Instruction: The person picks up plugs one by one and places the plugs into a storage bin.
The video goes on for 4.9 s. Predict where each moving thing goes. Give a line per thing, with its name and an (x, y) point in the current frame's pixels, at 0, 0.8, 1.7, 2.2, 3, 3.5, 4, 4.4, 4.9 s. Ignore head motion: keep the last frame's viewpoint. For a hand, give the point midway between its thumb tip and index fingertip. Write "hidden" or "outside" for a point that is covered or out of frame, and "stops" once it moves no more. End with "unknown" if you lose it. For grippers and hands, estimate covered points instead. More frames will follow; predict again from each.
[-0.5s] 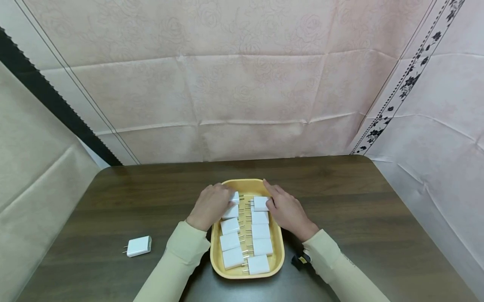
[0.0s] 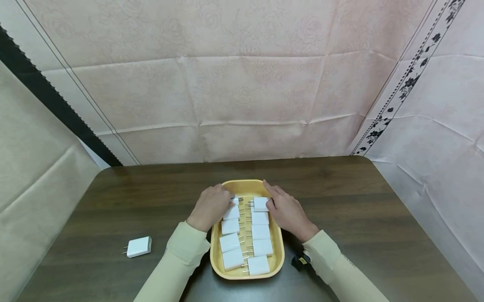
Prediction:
white plug adapter: (139, 246) (139, 246) (139, 246) (139, 246) (143, 245) (146, 245) (145, 245) (145, 244) (150, 241)
left hand: (231, 202) (229, 203) (226, 208) (209, 211) (164, 240) (154, 251) (146, 248) (147, 247) (154, 244)

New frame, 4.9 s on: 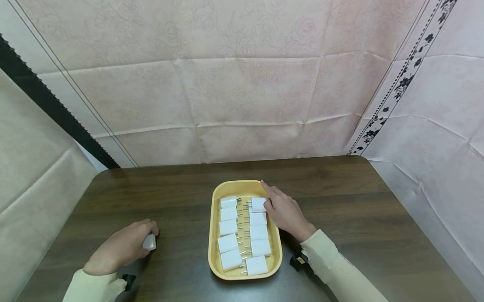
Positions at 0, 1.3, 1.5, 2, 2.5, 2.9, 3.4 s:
white plug adapter: (148, 242) (188, 225) (195, 222) (210, 221) (226, 225) (231, 229) (234, 235)
left hand: (152, 245) (192, 224) (199, 220) (215, 219) (229, 226) (234, 230) (237, 235)

